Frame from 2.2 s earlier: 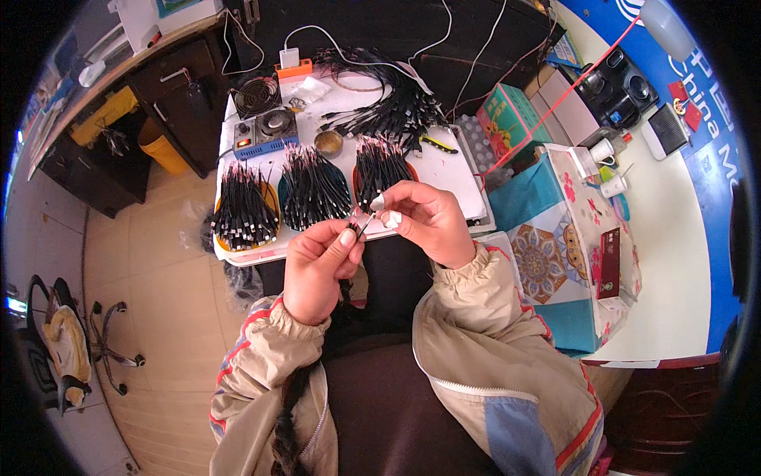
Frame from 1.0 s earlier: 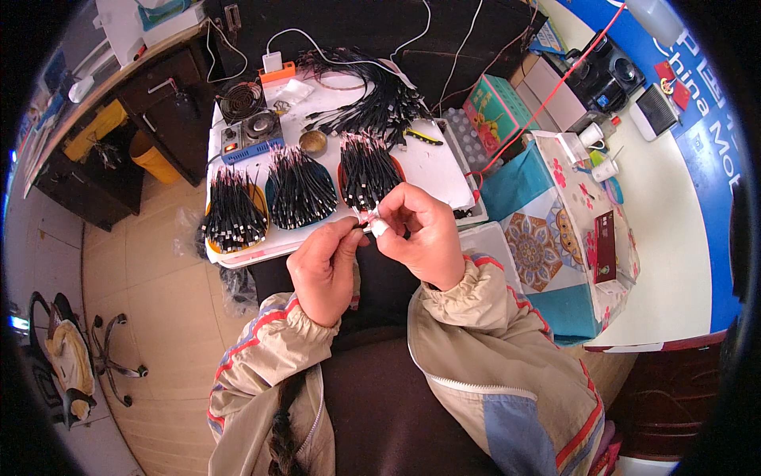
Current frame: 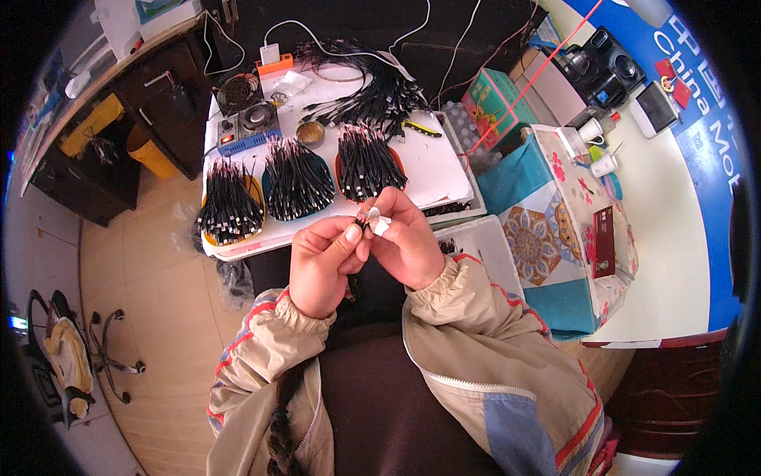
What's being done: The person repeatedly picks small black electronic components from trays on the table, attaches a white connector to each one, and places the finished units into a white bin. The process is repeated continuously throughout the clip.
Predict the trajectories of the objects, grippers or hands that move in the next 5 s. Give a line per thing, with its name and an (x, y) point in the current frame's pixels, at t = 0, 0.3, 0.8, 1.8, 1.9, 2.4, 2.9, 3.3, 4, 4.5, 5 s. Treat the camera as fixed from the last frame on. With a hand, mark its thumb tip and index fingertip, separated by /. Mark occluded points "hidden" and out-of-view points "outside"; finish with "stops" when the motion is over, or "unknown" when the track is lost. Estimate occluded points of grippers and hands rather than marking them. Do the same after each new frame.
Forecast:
bunch of black cables: (360, 225) (365, 234) (372, 247) (387, 282) (375, 275) (352, 263) (358, 277) (366, 272) (366, 272) (365, 268) (367, 277)
left hand: (353, 227)/(368, 230) (358, 236)/(373, 241) (367, 254)/(380, 254) (379, 284)/(390, 290) (370, 278)/(379, 285) (347, 268)/(356, 273) (352, 282)/(361, 288) (364, 283)/(361, 277) (363, 281)/(363, 272) (361, 277)/(359, 263) (363, 283)/(368, 283)
right hand: (376, 222)/(378, 218) (377, 225)/(372, 225) (386, 242)/(386, 238) (392, 269)/(363, 266) (384, 259)/(361, 254) (354, 254)/(366, 256) (381, 280)/(372, 262) (378, 273)/(377, 266) (380, 268)/(379, 269) (379, 268)/(379, 256) (380, 277)/(380, 262)

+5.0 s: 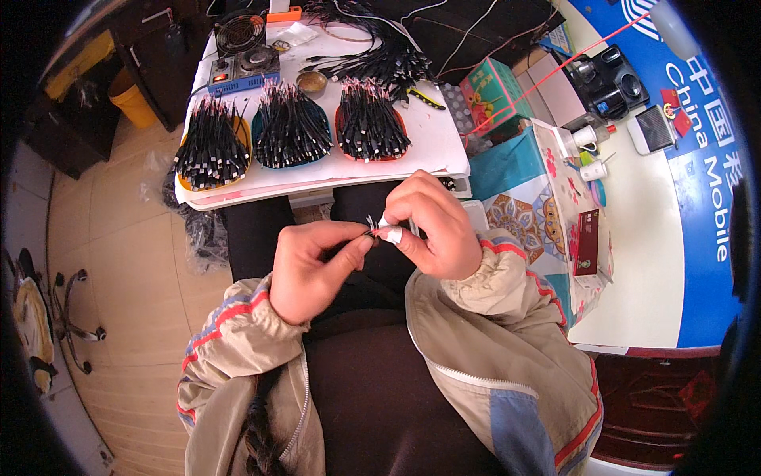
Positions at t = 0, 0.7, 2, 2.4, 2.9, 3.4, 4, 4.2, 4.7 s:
bunch of black cables: (371, 234) (357, 240) (360, 243) (357, 238) (364, 220) (358, 165) (346, 144) (348, 141) (371, 151)
left hand: (365, 241)/(370, 242) (351, 242)/(357, 240) (356, 247)/(362, 240) (351, 239)/(359, 237) (360, 229)/(364, 220) (356, 171)/(359, 171) (337, 155)/(336, 138) (344, 146)/(346, 145) (365, 154)/(369, 155)
right hand: (386, 236)/(390, 218) (380, 242)/(383, 230) (380, 246)/(382, 231) (385, 240)/(382, 224) (380, 215)/(379, 215) (378, 183)/(379, 156) (371, 140)/(369, 140) (377, 135)/(378, 121) (392, 157)/(393, 136)

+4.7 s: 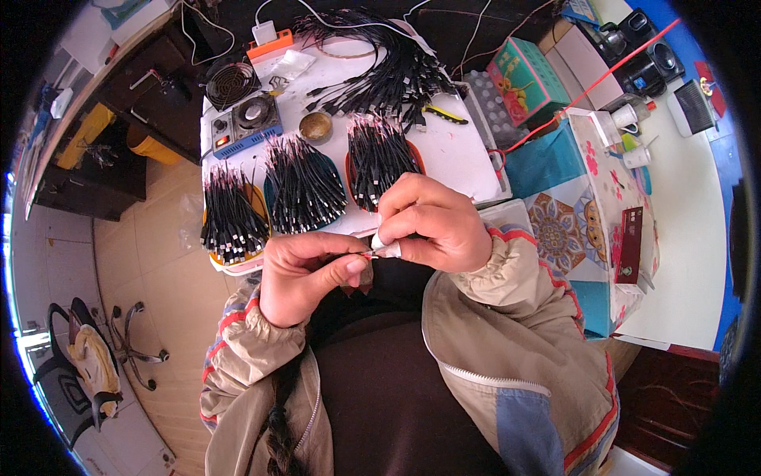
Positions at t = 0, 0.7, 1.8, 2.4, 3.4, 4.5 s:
bunch of black cables: (366, 253) (323, 204) (316, 136) (262, 116) (241, 122) (367, 220)
left hand: (360, 261)/(367, 254) (318, 211)/(316, 197) (316, 135)/(313, 136) (260, 123)/(258, 115) (238, 125)/(236, 120) (377, 233)/(374, 198)
right hand: (391, 252)/(386, 237) (398, 226)/(397, 227) (399, 232)/(400, 228) (395, 242)/(397, 239) (387, 246)/(389, 245) (347, 280)/(334, 253)

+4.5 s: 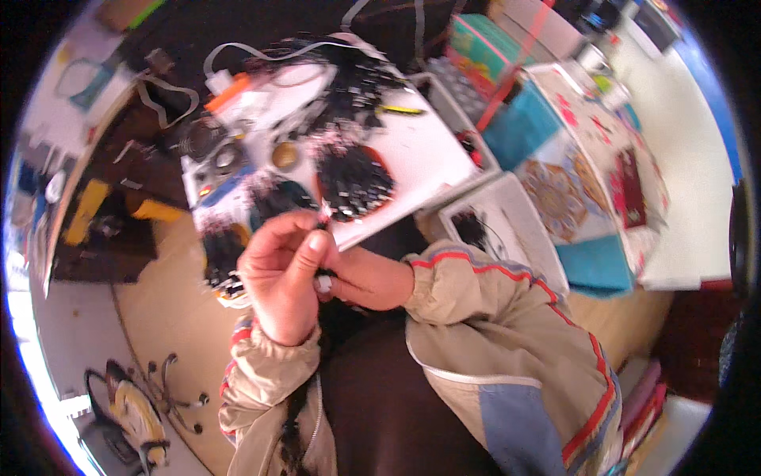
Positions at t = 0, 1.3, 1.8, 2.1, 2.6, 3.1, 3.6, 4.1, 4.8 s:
bunch of black cables: (321, 232) (477, 250) hidden hidden hidden hidden hidden hidden hidden
short black cable: hidden hidden (178, 255) (212, 278) (246, 270) (277, 255) (280, 243) (283, 250) (298, 267)
short black cable: hidden hidden hidden hidden (302, 179) (300, 256) (295, 249) (287, 249) hidden
left hand: (321, 242)/(313, 211) (229, 235)/(221, 237) (184, 234)/(183, 233) (203, 261)/(204, 259) (235, 256)/(246, 255) (255, 240)/(264, 235) (277, 247)/(283, 244) (281, 255)/(284, 251) (292, 268)/(302, 266)
right hand: (322, 291)/(308, 269) (468, 238)/(470, 234) (340, 204)/(344, 198) (298, 174)/(301, 173) (306, 184)/(315, 172) (306, 266)/(309, 254) (307, 243)/(309, 235) (294, 244)/(292, 238) (301, 254)/(298, 250)

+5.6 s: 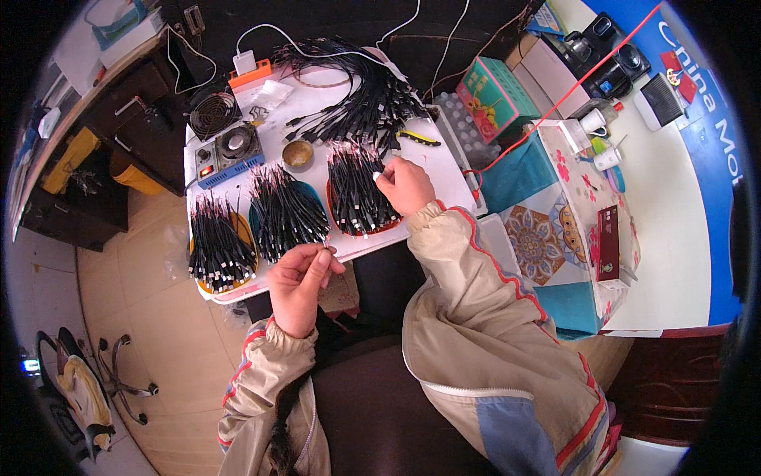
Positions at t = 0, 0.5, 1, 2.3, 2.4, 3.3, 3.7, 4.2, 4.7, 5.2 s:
short black cable: (327, 250) (320, 243) (332, 232) (355, 254) (356, 255) (360, 265) (360, 262) (343, 248) (330, 236) (309, 266)
short black cable: (380, 190) (384, 188) (339, 272) hidden hidden hidden hidden hidden hidden hidden
black USB cable: hidden hidden hidden hidden hidden hidden hidden hidden (428, 171) (381, 330)
left hand: (324, 254)/(331, 250) (317, 250)/(326, 246) (330, 233)/(337, 224) (351, 258)/(360, 257) (352, 259)/(361, 256) (354, 270)/(366, 272) (355, 264)/(363, 266) (339, 251)/(349, 252) (326, 239)/(338, 241) (300, 266)/(320, 266)
right hand: (381, 175)/(390, 175) (380, 173)/(389, 173) (342, 264)/(351, 254) (372, 249)/(370, 236) (371, 247)/(369, 234) (372, 251)/(366, 241) (367, 241)/(349, 240) (366, 107)/(374, 105) (414, 137)/(426, 147) (391, 330)/(401, 323)

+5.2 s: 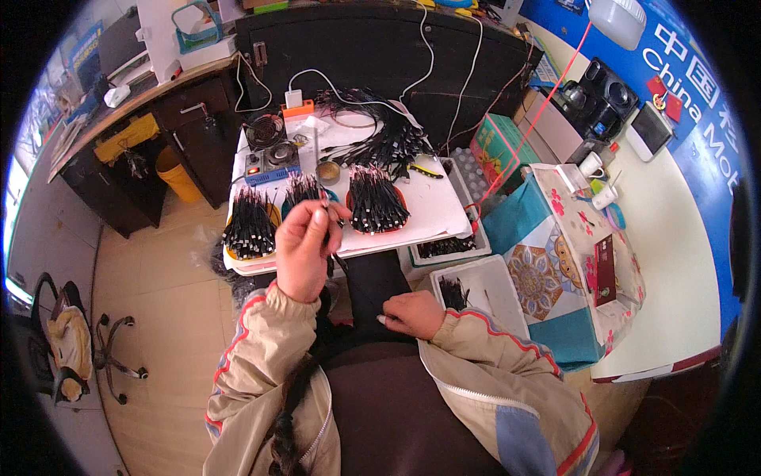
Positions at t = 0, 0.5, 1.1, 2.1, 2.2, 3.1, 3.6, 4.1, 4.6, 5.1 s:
short black cable: (325, 211) (367, 285) (359, 242) (308, 233) (310, 238) (306, 233) (314, 244) (317, 244) (319, 248) (319, 253)
black USB cable: (376, 319) (370, 232) (362, 256) hidden hidden hidden hidden hidden hidden hidden
left hand: (319, 209)/(332, 212) (361, 286)/(373, 288) (352, 243)/(365, 246) (302, 233)/(312, 234) (305, 238)/(315, 240) (300, 235)/(311, 236) (310, 247)/(321, 250) (314, 248)/(325, 249) (315, 251)/(325, 258) (312, 254)/(322, 264)
right hand: (386, 321)/(395, 314) (376, 237)/(369, 232) (358, 278)/(360, 265) (426, 330)/(433, 333) (423, 320)/(430, 323) (317, 226)/(315, 224) (317, 233)/(308, 229) (319, 235)/(314, 217) (323, 237)/(333, 241) (350, 238)/(347, 233)

